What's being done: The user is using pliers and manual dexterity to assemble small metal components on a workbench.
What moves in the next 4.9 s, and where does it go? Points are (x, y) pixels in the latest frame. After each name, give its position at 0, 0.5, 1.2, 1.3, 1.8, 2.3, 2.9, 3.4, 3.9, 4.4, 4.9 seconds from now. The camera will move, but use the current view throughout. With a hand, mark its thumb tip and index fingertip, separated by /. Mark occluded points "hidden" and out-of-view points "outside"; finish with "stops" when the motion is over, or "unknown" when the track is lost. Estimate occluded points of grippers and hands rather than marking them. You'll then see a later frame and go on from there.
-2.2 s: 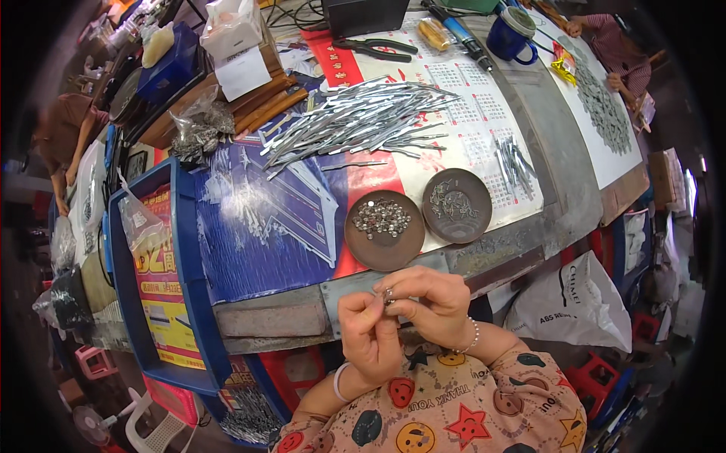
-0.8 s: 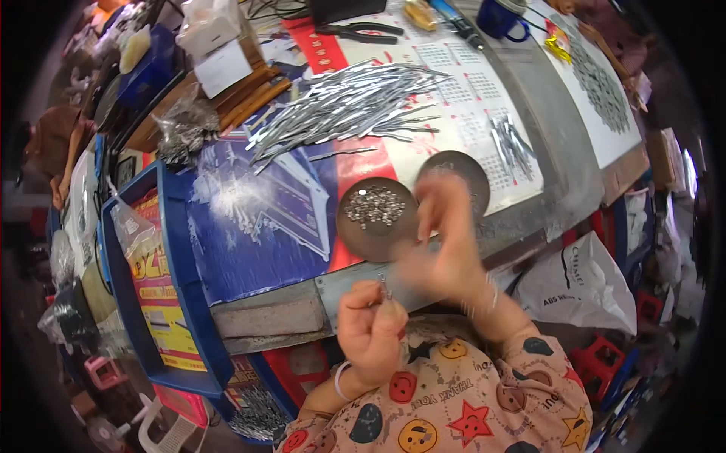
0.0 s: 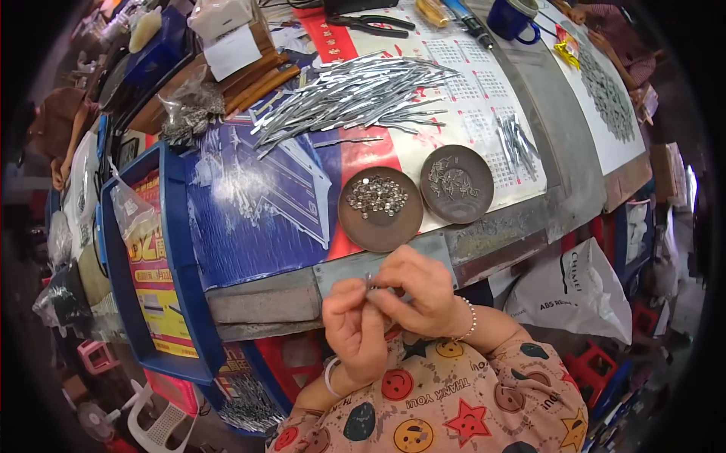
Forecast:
silver metal strip: (370, 284) (379, 290) (379, 292) (376, 292) (378, 285) (402, 304) (236, 210) (242, 218) (248, 227) stops
silver metal strip: (348, 140) (348, 140) (348, 140) (348, 140) (348, 140) (348, 140) (348, 140) (361, 138) (357, 253) (396, 264) (428, 255)
left hand: (373, 302)/(359, 291) (383, 314)/(373, 297) (377, 312)/(368, 303) (377, 312)/(364, 301) (379, 299)/(373, 288) (388, 306)/(400, 304) (246, 223)/(239, 218) (353, 141)/(348, 135) (353, 260)/(348, 248) (389, 276)/(393, 269) (419, 262)/(424, 262)
right hand: (374, 301)/(379, 284) (373, 300)/(387, 294) (379, 302)/(386, 291) (372, 302)/(381, 291) (393, 274)/(395, 291) (403, 284)/(417, 290) (400, 319)/(401, 305) (453, 262)/(456, 250) (469, 189)/(470, 183) (475, 185)/(475, 181) (465, 183)/(466, 184)

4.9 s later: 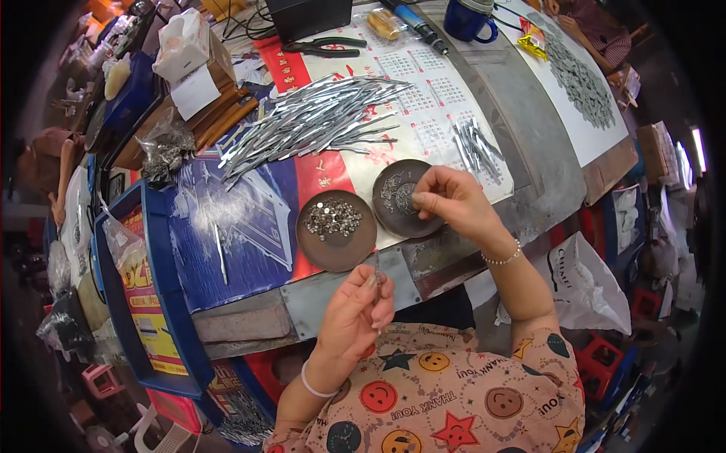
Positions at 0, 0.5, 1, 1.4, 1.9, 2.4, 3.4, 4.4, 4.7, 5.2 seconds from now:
silver metal strip: (377, 273) (376, 261) (375, 261) (375, 270) (377, 283) (380, 286) (381, 344) (343, 300) (337, 316) (323, 318)
left hand: (368, 280)/(376, 279) (367, 266)/(378, 264) (363, 266)/(375, 266) (369, 279)/(368, 285) (371, 293)/(369, 302) (374, 295)/(376, 304) (369, 353)/(383, 340) (340, 314)/(342, 305) (335, 327)/(338, 319) (328, 329)/(326, 321)
right hand: (417, 198)/(419, 198) (385, 257)/(391, 255) (382, 260)/(392, 257) (384, 279)/(386, 271) (382, 292)/(390, 285) (387, 293)/(388, 289) (437, 399)/(440, 369) outside outside (388, 298)/(378, 301)

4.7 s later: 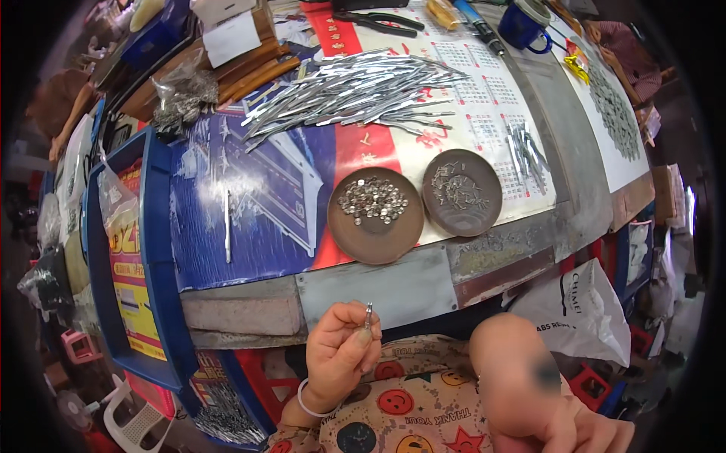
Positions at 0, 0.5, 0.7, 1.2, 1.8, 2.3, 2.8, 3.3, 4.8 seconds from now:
silver metal strip: (368, 318) (350, 318) (355, 318) (357, 312) (335, 299) (323, 289) (335, 291) (327, 305) (363, 306)
left hand: (363, 331)/(366, 321) (352, 333)/(351, 323) (352, 331)/(349, 323) (356, 326)/(351, 320) (338, 311)/(332, 302) (331, 302)/(325, 291) (341, 305)/(334, 295) (328, 318)/(324, 310) (359, 322)/(357, 311)

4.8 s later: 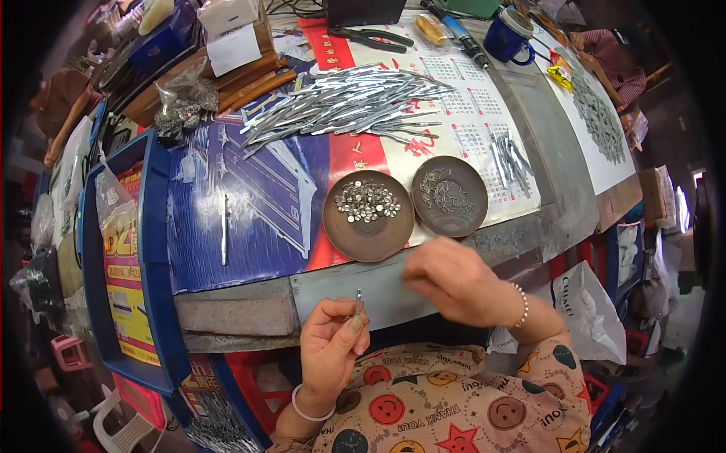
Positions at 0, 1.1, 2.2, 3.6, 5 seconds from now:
silver metal strip: (358, 304) (384, 312) (394, 321) (373, 315) (383, 337)
left hand: (355, 320)/(353, 309) (380, 329)/(381, 311) (386, 336)/(387, 316) (375, 341)/(362, 320) (374, 341)/(394, 337)
right hand: (415, 284)/(413, 278) (389, 327)/(395, 313) (421, 246)/(432, 228) (361, 329)/(383, 321) (379, 319)/(391, 324)

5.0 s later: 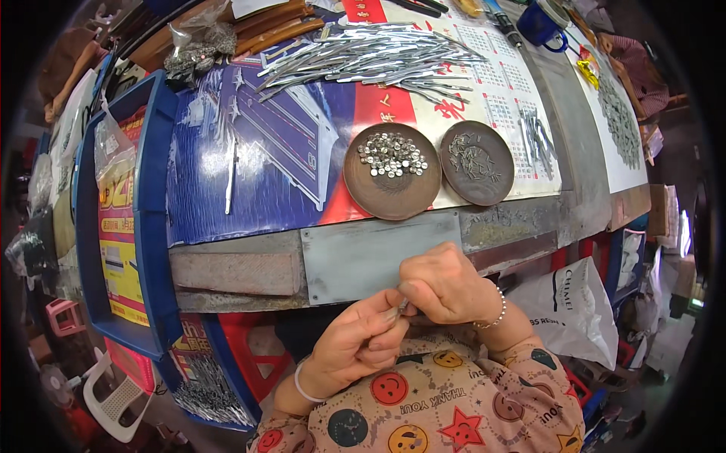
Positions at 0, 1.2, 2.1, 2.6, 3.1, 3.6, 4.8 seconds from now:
silver metal strip: (403, 307) (234, 171) stops
silver metal strip: hidden hidden (383, 77) (375, 146) (366, 151) hidden (404, 291)
left hand: (390, 310)/(411, 308) (412, 109)/(417, 98) (373, 44)/(376, 49) (385, 106)/(372, 103) (397, 117)/(371, 122) (423, 84)/(408, 71) (393, 294)/(402, 289)
right hand: (398, 287)/(409, 293) (424, 343)/(417, 331) (483, 243)/(487, 230) (465, 268)/(468, 254) (459, 275)/(463, 260) (489, 226)/(493, 211) (490, 158)/(489, 153)

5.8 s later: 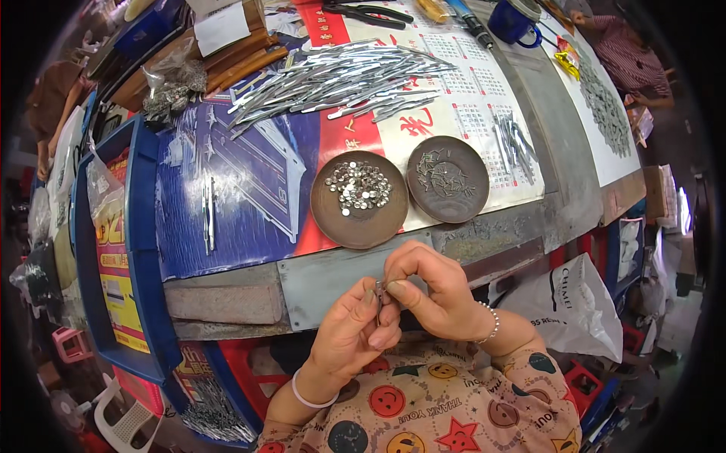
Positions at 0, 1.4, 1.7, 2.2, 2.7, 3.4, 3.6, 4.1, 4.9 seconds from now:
silver metal strip: (380, 294) (379, 320) (356, 320) (344, 316) (347, 307) (375, 305) (373, 306) (364, 315) (344, 312)
left hand: (366, 289)/(381, 296) (370, 326)/(382, 313) (354, 327)/(362, 314) (341, 320)/(344, 313) (347, 317)/(343, 307) (370, 320)/(375, 297) (369, 323)/(373, 299) (361, 328)/(358, 309) (351, 322)/(335, 312)
right hand: (391, 287)/(397, 282) (400, 294)/(390, 277) (402, 221)/(389, 206) (395, 247)/(384, 231) (397, 291)/(400, 287) (384, 316)/(390, 309) (380, 317)/(386, 308) (369, 323)/(374, 315) (352, 318)/(358, 302)

